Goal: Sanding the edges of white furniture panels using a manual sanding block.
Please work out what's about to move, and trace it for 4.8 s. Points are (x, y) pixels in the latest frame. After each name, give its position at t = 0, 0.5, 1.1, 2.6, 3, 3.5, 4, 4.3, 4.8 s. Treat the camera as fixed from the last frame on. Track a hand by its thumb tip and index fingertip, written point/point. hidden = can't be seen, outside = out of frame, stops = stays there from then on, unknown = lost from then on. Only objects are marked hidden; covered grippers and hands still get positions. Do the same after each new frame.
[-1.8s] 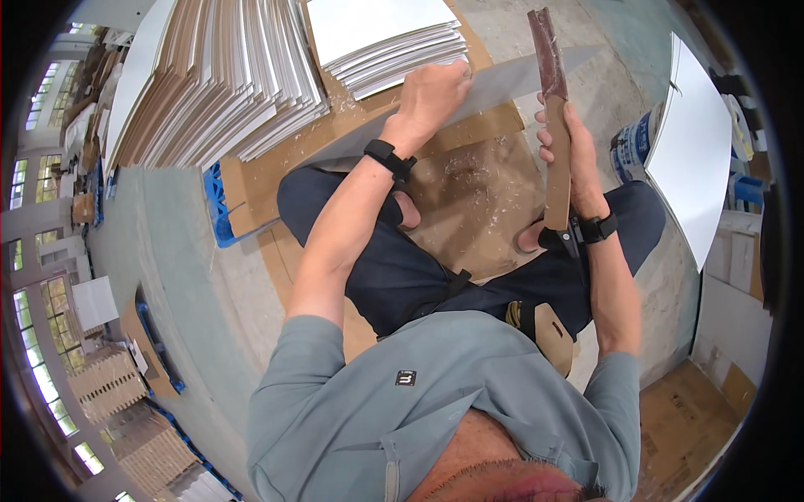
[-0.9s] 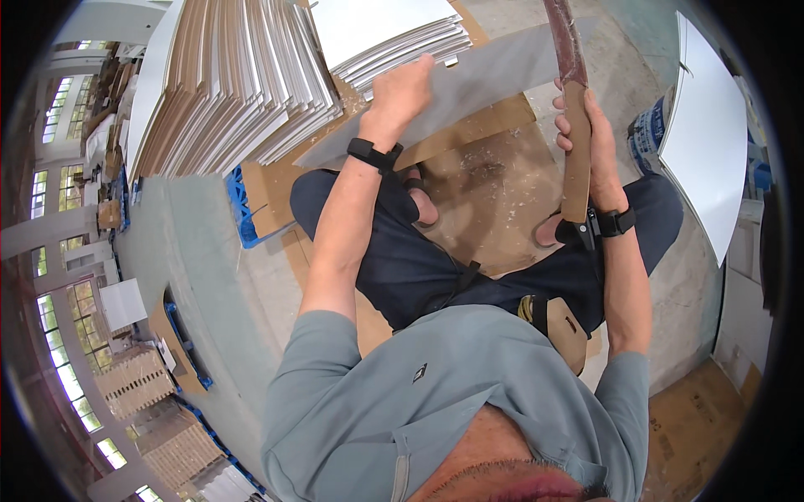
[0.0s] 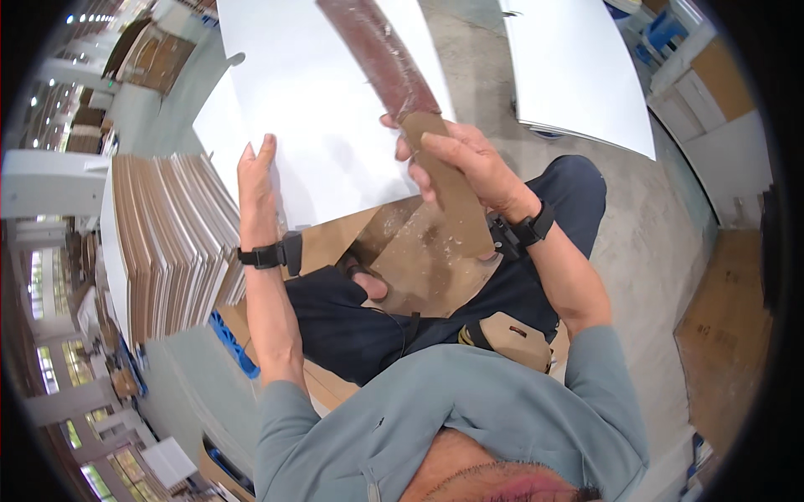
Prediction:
long sandpaper-wrapped sanding stick: (421, 123) (486, 90) (469, 95) (372, 138) (381, 138) (377, 151) (366, 167) (348, 180) (353, 198)
white notched furniture panel: (333, 100) (556, 64) (552, 56) stops
white notched furniture panel: (220, 125) (220, 125) (220, 125) (192, 189) (228, 168) (207, 193) (231, 224) (213, 263) (208, 281)
left hand: (272, 137)/(275, 136) (482, 36)/(473, 39) (466, 77)/(450, 71) (326, 201)/(319, 187) (281, 187)/(281, 191) (239, 189)/(231, 183) (259, 226)/(256, 212) (292, 211)/(293, 200) (311, 219)/(312, 216)
right hand: (428, 136)/(390, 125) (506, 123)/(466, 109) (477, 106)/(451, 108) (370, 142)/(364, 140) (380, 146)/(371, 143) (383, 141)/(371, 152) (373, 160)/(369, 185) (349, 169)/(355, 197) (343, 183)/(351, 204)

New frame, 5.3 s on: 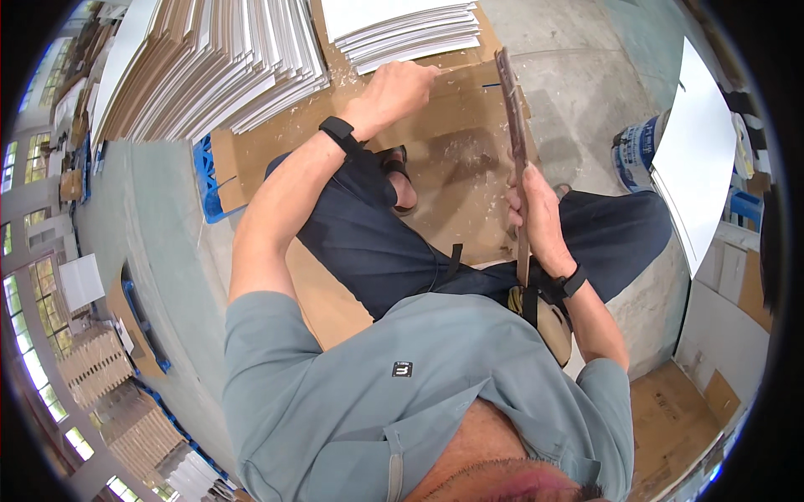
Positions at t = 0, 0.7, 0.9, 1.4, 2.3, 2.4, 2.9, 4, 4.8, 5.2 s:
long sandpaper-wrapped sanding stick: (519, 161) (516, 156) (521, 154) (509, 119) (548, 139) (555, 134) (520, 154) (521, 177) (489, 147) (516, 163)
white notched furniture panel: (455, 68) (458, 70) (458, 70) (460, 72) (454, 71) (455, 72) (465, 96) (461, 95) (462, 87) (457, 80)
left hand: (423, 84)/(425, 82) (424, 85)/(434, 80) (424, 84)/(434, 77) (427, 87)/(425, 86) (430, 89)/(433, 78) (431, 91)/(435, 79) (424, 128)/(442, 110) (426, 126)/(437, 108) (425, 114)/(431, 105) (426, 98)/(431, 91)
right hand: (530, 167)/(510, 173) (524, 157)/(502, 149) (532, 158)/(508, 151) (509, 98)/(493, 114) (555, 126)/(539, 158) (564, 130)/(544, 162) (531, 148)/(513, 179) (533, 177)/(517, 202) (492, 161)/(488, 152) (527, 174)/(507, 170)

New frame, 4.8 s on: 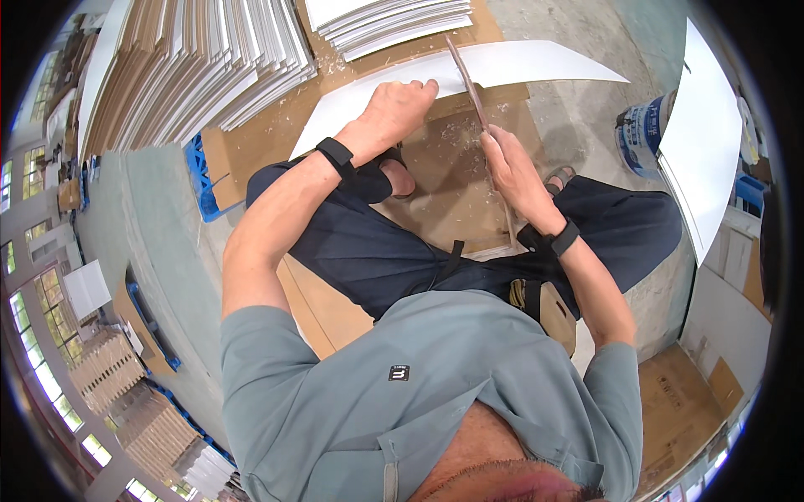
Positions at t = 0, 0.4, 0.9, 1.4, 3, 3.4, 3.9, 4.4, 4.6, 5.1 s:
long sandpaper-wrapped sanding stick: (486, 133) (516, 150) (489, 77) (490, 79) (688, 175) (685, 176) (695, 184) (696, 183) (696, 179) (682, 137)
white notched furniture panel: (455, 69) (449, 62) (446, 43) (439, 38) (647, 67) (659, 113) (685, 130) (693, 127) (699, 126) (700, 122)
left hand: (417, 100)/(422, 90) (417, 82)/(423, 75) (410, 51)/(404, 44) (410, 46)/(403, 34) (665, 19)/(661, 21) (644, 95)/(637, 86) (628, 155)/(626, 150) (645, 151)/(642, 138) (652, 149)/(648, 131) unknown
right hand: (490, 148)/(486, 138) (528, 162)/(507, 158) (489, 62)/(479, 91) (494, 68)/(483, 90) (677, 191)/(664, 153) (675, 188)/(666, 153) (692, 196)/(677, 155) (696, 193)/(676, 149) (699, 188)/(680, 141) (688, 148)/(660, 96)

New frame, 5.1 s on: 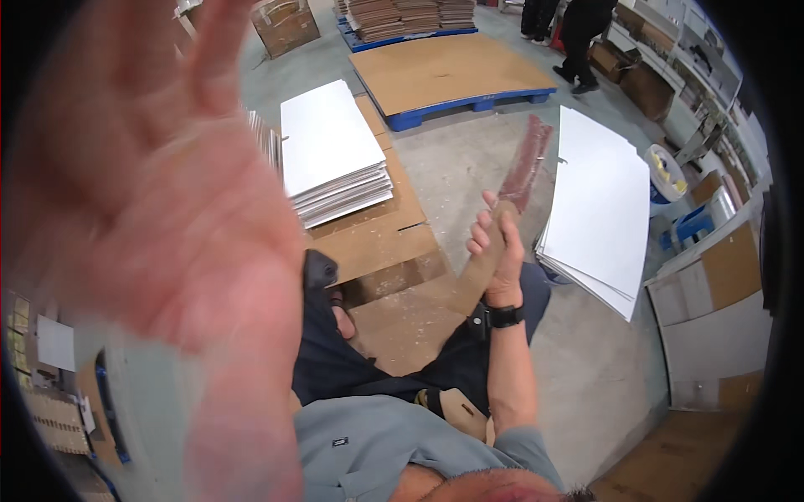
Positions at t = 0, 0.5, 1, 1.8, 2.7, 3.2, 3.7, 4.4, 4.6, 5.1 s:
long sandpaper-wrapped sanding stick: (507, 211) (441, 210) (419, 201) (387, 189) (378, 148) (388, 149) (398, 148) (394, 144) (389, 145) (394, 150)
right hand: (508, 215)/(486, 194) (439, 211)/(423, 197) (401, 188)/(386, 176) (385, 191)/(372, 182) (372, 147)/(360, 147) (383, 145)/(370, 144) (396, 142)/(384, 143) (391, 140)/(380, 144) (385, 142)/(375, 145) (388, 146)/(375, 149)

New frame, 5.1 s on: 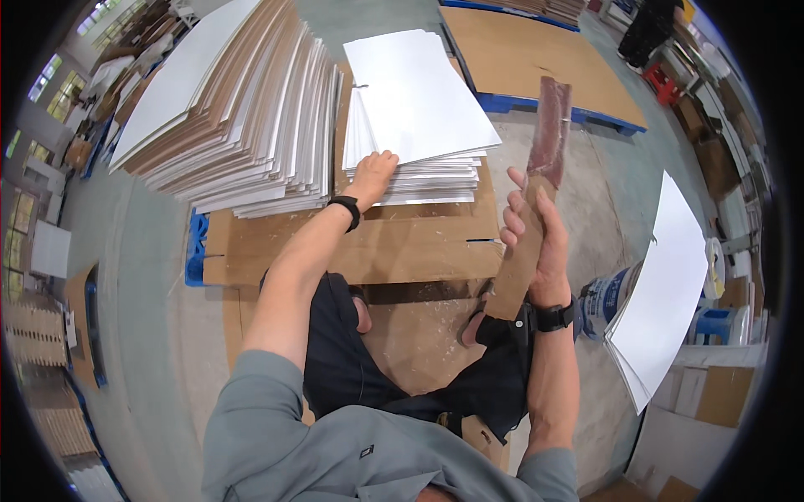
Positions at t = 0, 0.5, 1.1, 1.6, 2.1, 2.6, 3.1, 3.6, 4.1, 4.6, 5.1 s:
long sandpaper-wrapped sanding stick: (539, 196) (516, 207) (535, 200) (547, 213) (537, 221) (522, 209) (501, 247) (463, 265) (441, 245) (444, 255) (447, 246)
white notched furniture panel: (417, 98) (420, 99) (429, 93) (416, 131) (424, 132) (421, 136) (422, 202) (412, 219) stops
left hand: (386, 169)/(391, 166) (394, 174)/(393, 153) (419, 172)/(421, 165) (364, 232)/(339, 201) (375, 233)/(388, 234) (385, 169)/(386, 156) (353, 201)/(347, 182) (392, 205)/(383, 196) (398, 208)/(389, 202) (402, 208)/(391, 201) (402, 207)/(398, 196)
right hand: (539, 191)/(508, 174) (514, 198)/(487, 180) (534, 199)/(504, 186) (551, 211)/(515, 195) (541, 224)/(510, 202) (511, 223)/(491, 198) (523, 248)/(478, 239) (476, 270)/(452, 260) (449, 240)/(428, 243) (453, 252)/(441, 275) (444, 251)/(449, 248)

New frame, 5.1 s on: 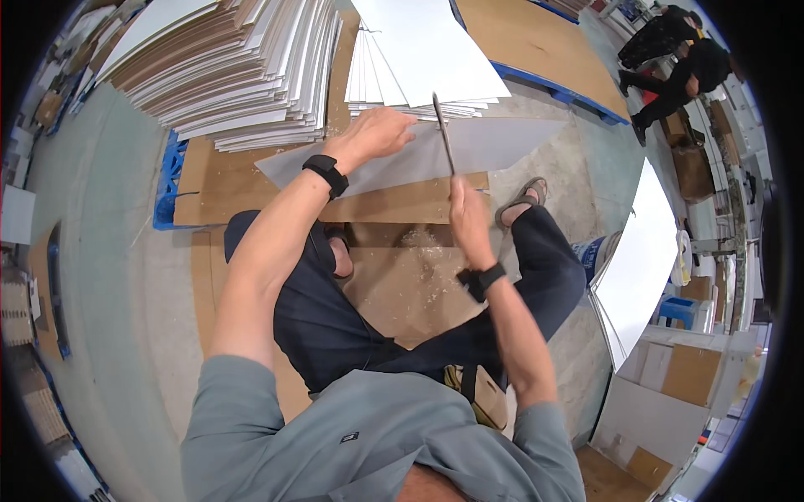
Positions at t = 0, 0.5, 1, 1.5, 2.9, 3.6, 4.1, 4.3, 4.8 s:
long sandpaper-wrapped sanding stick: (454, 178) (460, 195) (460, 182) (450, 168) (496, 263) (481, 261) (490, 268) (462, 245) (490, 276)
white notched furniture panel: (421, 153) (421, 149) (423, 152) (423, 152) (437, 209) (436, 209) (440, 208) stops
left hand: (413, 136)/(408, 127) (408, 132)/(400, 125) (410, 138)/(404, 126) (409, 144)/(407, 134) (412, 237)/(426, 222) (413, 238)/(426, 223) (413, 236)/(427, 220) stops
right hand: (454, 181)/(453, 182) (466, 196)/(459, 190) (467, 184)/(448, 201) (461, 181)/(435, 180) (511, 275)/(486, 288) (497, 272)/(478, 290) (502, 286)/(480, 289) (468, 266)/(456, 262) (490, 292)/(473, 285)

